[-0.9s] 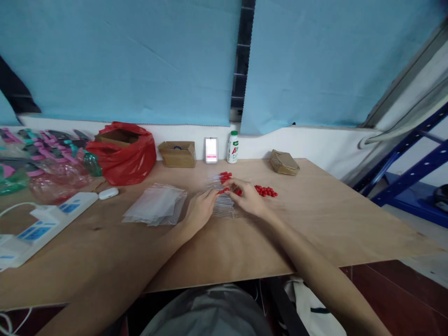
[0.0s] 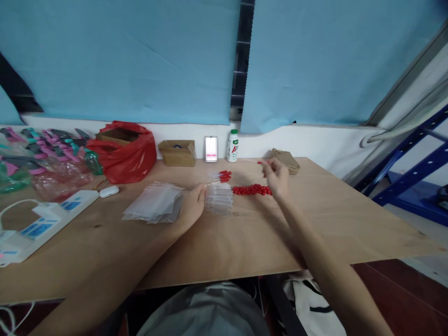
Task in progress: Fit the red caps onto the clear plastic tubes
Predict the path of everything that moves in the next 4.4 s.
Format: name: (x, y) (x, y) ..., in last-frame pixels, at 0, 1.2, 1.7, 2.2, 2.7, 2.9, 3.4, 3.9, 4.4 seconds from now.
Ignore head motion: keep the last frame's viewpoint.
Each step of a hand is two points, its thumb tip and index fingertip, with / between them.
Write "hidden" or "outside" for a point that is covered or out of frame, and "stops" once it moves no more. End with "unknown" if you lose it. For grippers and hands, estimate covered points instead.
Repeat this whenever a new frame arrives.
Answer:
red rubber cap: (260, 163) (216, 196) (219, 199) (222, 202) (227, 201) (224, 201) (223, 200) hidden hidden
clear plastic tube: (267, 165) (227, 194) (228, 196) (229, 197) (231, 199) hidden hidden hidden hidden
left hand: (205, 190)/(206, 199) (219, 197)/(223, 196) (216, 203)/(220, 205) (219, 205)/(221, 208) (224, 203)/(222, 210) (221, 201)/(224, 204) (217, 204)/(221, 208) (220, 204)/(223, 208) (220, 204)/(225, 208)
right hand: (262, 162)/(263, 168) (228, 194)/(237, 200) (221, 195)/(233, 209) (223, 198)/(237, 209) (227, 201)/(239, 208) (224, 195)/(236, 208) (222, 197)/(232, 208) stops

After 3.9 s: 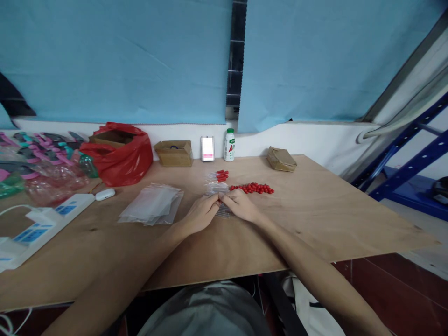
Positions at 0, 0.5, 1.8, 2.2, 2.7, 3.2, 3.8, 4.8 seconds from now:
clear plastic tube: hidden hidden hidden hidden (225, 197) (226, 196) (228, 194) (229, 185)
right hand: (220, 195)/(230, 208) (219, 197)/(232, 208) (219, 197)/(233, 206) (219, 198)/(232, 206) (222, 192)/(234, 204) (219, 194)/(233, 208) (225, 189)/(239, 203) (242, 174)/(244, 187)

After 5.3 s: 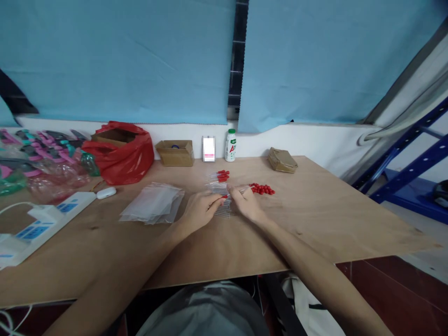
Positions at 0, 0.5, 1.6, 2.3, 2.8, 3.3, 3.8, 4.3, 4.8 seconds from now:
clear plastic tube: (237, 193) (234, 194) hidden hidden (225, 203) (229, 200) (226, 200) (233, 198) (240, 196)
right hand: (228, 184)/(238, 199) (227, 188)/(235, 204) (220, 199)/(224, 211) (220, 202)/(223, 212) (221, 202)/(226, 214) (223, 203)/(230, 210) (222, 203)/(230, 210) (221, 200)/(231, 210) (230, 193)/(243, 207)

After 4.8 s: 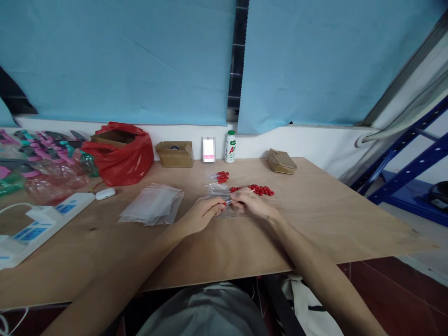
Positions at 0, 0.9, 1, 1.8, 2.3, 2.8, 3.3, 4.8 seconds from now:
red rubber cap: (223, 204) (206, 191) (204, 191) (204, 192) (216, 194) (271, 175) (266, 175) (224, 174)
clear plastic tube: (239, 197) (242, 188) (242, 187) (216, 194) (222, 195) (279, 175) (271, 176) (216, 177)
left hand: (224, 205)/(222, 214) (210, 193)/(209, 191) (208, 191)/(206, 191) (206, 191)/(204, 191) (212, 194)/(210, 195) (207, 192)/(209, 197) (205, 192)/(208, 195) (203, 193)/(207, 195)

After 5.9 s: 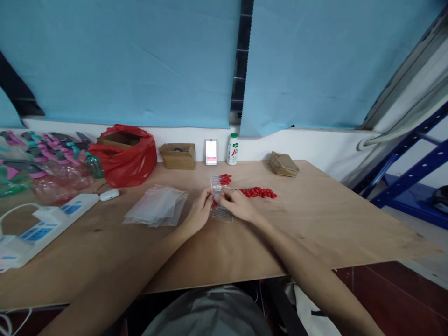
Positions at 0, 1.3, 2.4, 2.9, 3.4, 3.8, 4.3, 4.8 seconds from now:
clear plastic tube: (221, 195) (231, 193) (225, 197) (229, 198) (225, 197) stops
left hand: (213, 196)/(215, 200) (220, 204)/(225, 211) (218, 206)/(222, 209) (220, 203)/(221, 212) (217, 203)/(218, 209) (218, 202)/(220, 206) (218, 203)/(221, 209) (218, 203)/(219, 210)
right hand: (215, 199)/(222, 204) (223, 190)/(229, 206) (217, 194)/(219, 210) (222, 197)/(226, 209) (218, 196)/(222, 209) (219, 193)/(223, 209) (222, 196)/(224, 209) (219, 199)/(222, 211)

